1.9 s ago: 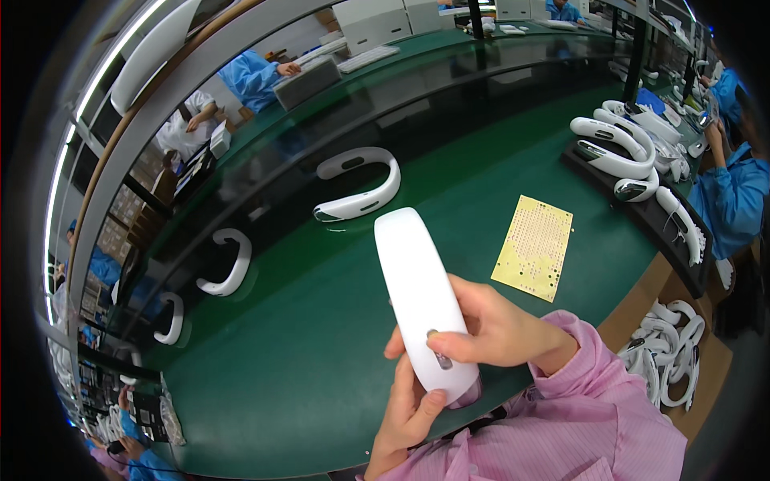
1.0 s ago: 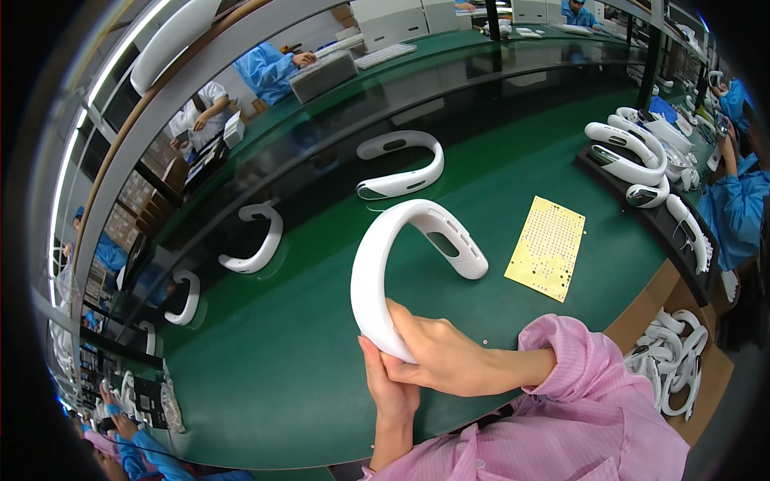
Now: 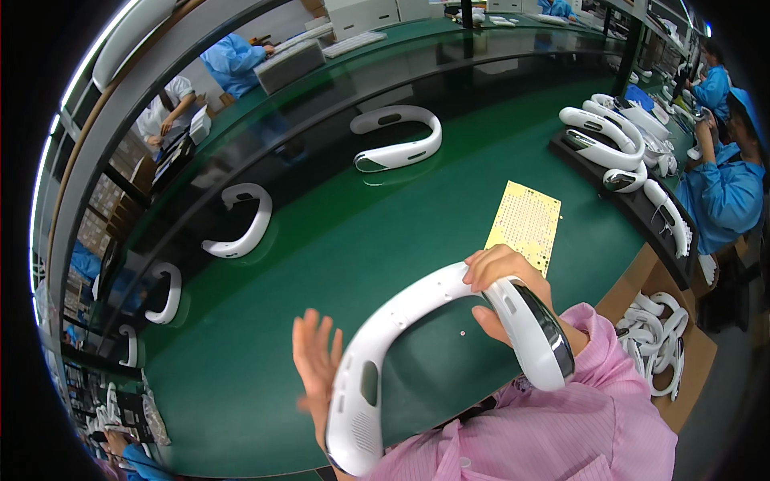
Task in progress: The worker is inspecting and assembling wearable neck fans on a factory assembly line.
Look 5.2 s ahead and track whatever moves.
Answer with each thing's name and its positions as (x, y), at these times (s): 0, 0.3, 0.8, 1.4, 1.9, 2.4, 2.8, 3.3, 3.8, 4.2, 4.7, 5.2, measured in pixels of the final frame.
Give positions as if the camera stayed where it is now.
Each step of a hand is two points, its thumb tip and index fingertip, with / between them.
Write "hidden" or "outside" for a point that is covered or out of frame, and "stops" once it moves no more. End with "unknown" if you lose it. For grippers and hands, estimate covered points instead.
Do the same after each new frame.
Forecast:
white U-shaped neck fan: (415, 301) (406, 355) (357, 317) (305, 149) stops
white U-shaped neck fan: (433, 132) (433, 132) (433, 132) (473, 112) (341, 126) (306, 310) (316, 295) (323, 284) (330, 268) (346, 264) (370, 268) (341, 297)
left hand: (343, 359)/(321, 327) (354, 386)/(321, 328) (289, 311)/(312, 293) (335, 321)/(336, 306) (409, 333)/(371, 276) (303, 377)/(341, 354) (318, 369)/(357, 352) (320, 364)/(360, 342) (318, 338)/(379, 337) (328, 346)/(374, 323) (303, 388)/(335, 340) (316, 336)/(359, 312)
right hand: (472, 321)/(478, 289) (452, 299)/(453, 266) (388, 218)/(392, 215) (456, 148)/(458, 128) (414, 317)/(377, 279) (463, 279)/(427, 291) (463, 268)/(434, 287) (456, 271)/(433, 290) (443, 269)/(419, 302) (446, 268)/(421, 301) (474, 280)/(439, 283) (404, 348)/(365, 284)

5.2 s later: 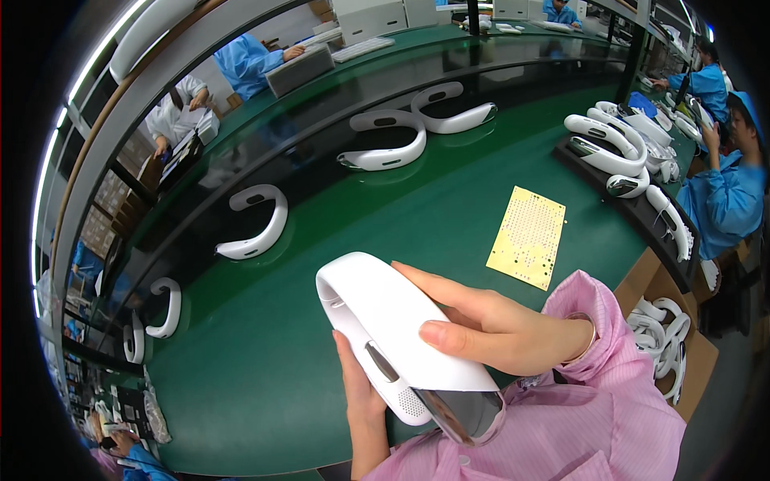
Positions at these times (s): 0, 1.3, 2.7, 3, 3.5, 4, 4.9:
white U-shaped neck fan: (367, 289) (411, 384) (367, 138) stops
white U-shaped neck fan: (420, 136) (420, 136) (402, 188) (310, 290) (279, 276) (282, 281) (305, 278)
left hand: (331, 332)/(372, 309) (289, 333)/(339, 324) (416, 357)/(386, 314) (280, 389)/(323, 366) (262, 365)/(303, 351) (274, 348)/(314, 333) (251, 387)/(275, 344)
right hand: (430, 331)/(390, 277) (455, 261)/(439, 277) (436, 357)/(398, 321) (442, 287)/(416, 240) (440, 286)/(413, 305) (409, 295)/(378, 325) (435, 316)/(415, 297)

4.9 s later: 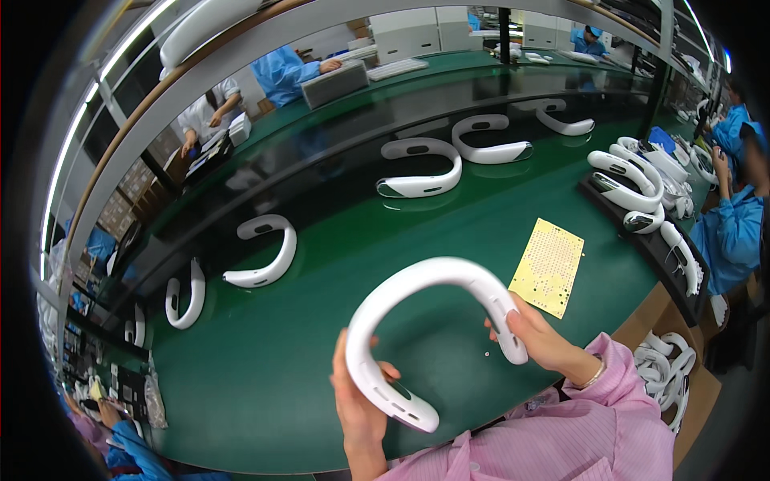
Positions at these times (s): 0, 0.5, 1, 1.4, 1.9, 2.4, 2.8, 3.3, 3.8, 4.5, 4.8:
white U-shaped neck fan: (427, 271) (379, 315) (427, 313) (435, 373) (427, 370) (394, 361) (396, 217) (404, 159) stops
white U-shaped neck fan: (456, 166) (456, 166) (456, 166) (456, 166) (456, 166) (456, 166) (456, 166) (527, 130) (487, 183) (253, 336) (292, 298)
left hand: (330, 376)/(348, 338) (360, 349)/(392, 334) (379, 406)/(354, 345) (313, 341)/(348, 323) (350, 349)/(385, 323) (417, 374)/(423, 336) (390, 337)/(393, 313) (392, 349)/(399, 334) (424, 365)/(396, 321) (289, 392)/(334, 391) (297, 368)/(329, 361)
right hand: (504, 313)/(481, 300) (463, 377)/(430, 320) (483, 296)/(485, 255) (481, 252)/(453, 276) (491, 247)/(458, 271) (487, 258)/(456, 274) (461, 187)/(452, 196) (515, 168)/(517, 152) (442, 336)/(436, 316) (475, 320)/(432, 328) (477, 314)/(451, 325)

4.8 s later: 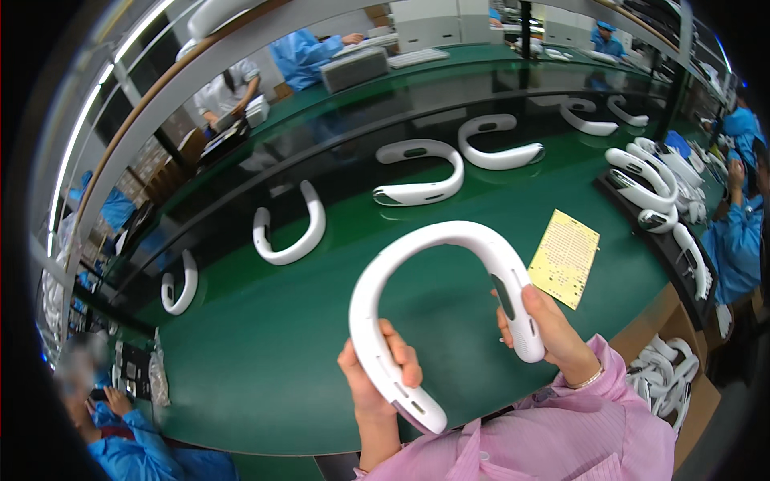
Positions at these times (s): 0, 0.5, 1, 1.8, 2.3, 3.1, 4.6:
white U-shaped neck fan: (427, 236) (418, 227) (436, 235) (459, 237) (449, 260) (495, 301) (459, 141)
white U-shaped neck fan: (458, 172) (458, 172) (458, 172) (458, 172) (458, 172) (458, 172) (555, 141)
left hand: (349, 335)/(386, 327) (355, 319)/(391, 314) (412, 307)/(447, 301) (432, 325)/(451, 306) (397, 324)/(402, 313) (410, 360)/(390, 314) (431, 311)/(414, 289)
right hand: (527, 284)/(498, 297) (528, 270)/(495, 291) (505, 278)/(467, 307) (504, 284)/(468, 309) (534, 333)/(504, 287) (517, 259)/(518, 223) (515, 192)/(513, 158)

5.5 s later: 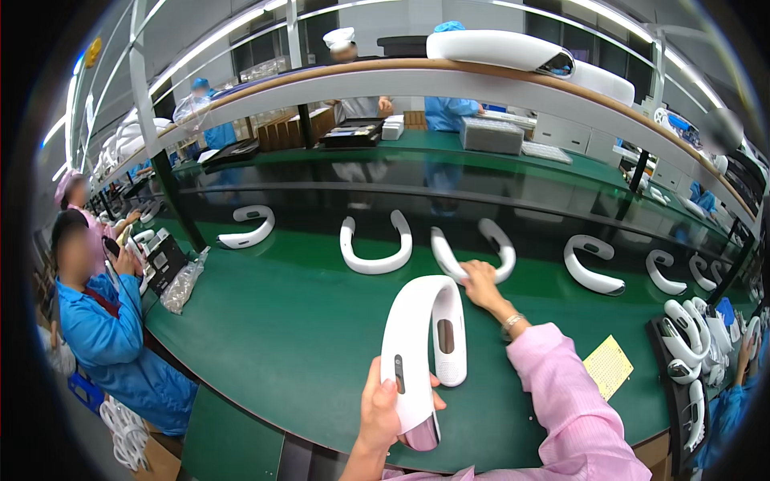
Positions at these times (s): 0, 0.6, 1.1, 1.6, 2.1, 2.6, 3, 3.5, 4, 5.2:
white U-shaped neck fan: (421, 295) (502, 318) (545, 304) (531, 311) (541, 316) (548, 320) (526, 342) (569, 353) (538, 389) (459, 226)
white U-shaped neck fan: (476, 278) (463, 282) (463, 282) (463, 282) (463, 282) (463, 282) (463, 282) (463, 282) (463, 282) (618, 289)
left hand: (384, 376)/(405, 362) (396, 373)/(433, 383) (423, 356)/(451, 357) (500, 348)/(517, 352) (518, 366)/(520, 357) (434, 361)/(444, 344) (452, 370)/(460, 361) (458, 406)/(473, 369) (418, 342)/(447, 345) (463, 365)/(464, 338)
right hand: (462, 281)/(462, 264) (579, 362)/(531, 362) (588, 357)/(552, 380) (549, 357)/(516, 368) (549, 356)/(513, 365) (573, 380)/(556, 358) (547, 418)/(541, 363) (570, 369)/(581, 343) (572, 335)/(544, 341) (576, 304)/(586, 291)

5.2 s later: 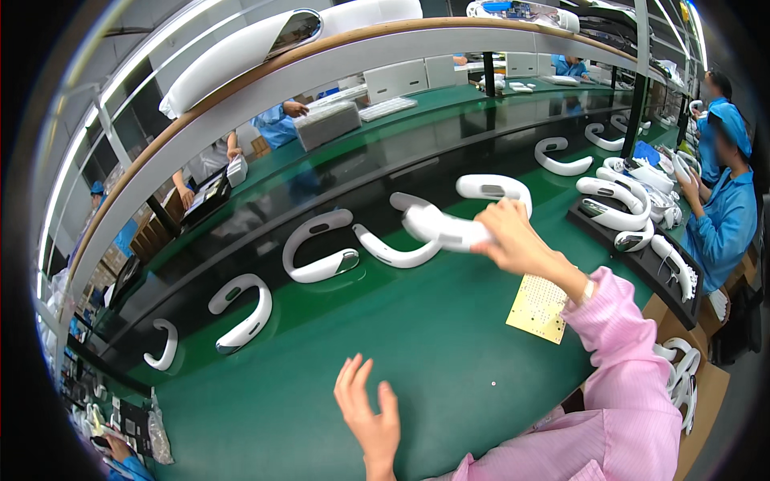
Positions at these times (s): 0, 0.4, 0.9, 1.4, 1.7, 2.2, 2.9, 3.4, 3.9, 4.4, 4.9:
white U-shaped neck fan: (517, 207) (391, 320) (376, 316) (301, 320) (272, 336) (305, 328) (366, 336) (354, 383) (410, 381) (405, 395) (422, 460)
white U-shaped neck fan: (405, 260) (405, 260) (405, 260) (445, 241) (465, 240) (501, 337) stops
left hand: (388, 386)/(370, 364) (378, 437)/(371, 397) (333, 409)/(363, 385) (281, 392)/(316, 371) (269, 400)/(308, 385) (294, 412)/(324, 393) (298, 407)/(323, 380) (352, 402)/(358, 386) (382, 468)/(353, 420) (393, 475)/(345, 431) (293, 416)/(348, 412)
right hand: (476, 253)/(479, 233) (467, 360)/(450, 283) (475, 338)/(456, 357) (447, 255)/(447, 226) (457, 246)/(461, 236) (481, 322)/(472, 308) (471, 391)/(443, 364) (437, 454)/(406, 405) (497, 379)/(484, 354) (494, 392)/(484, 360) (487, 320)/(444, 348)

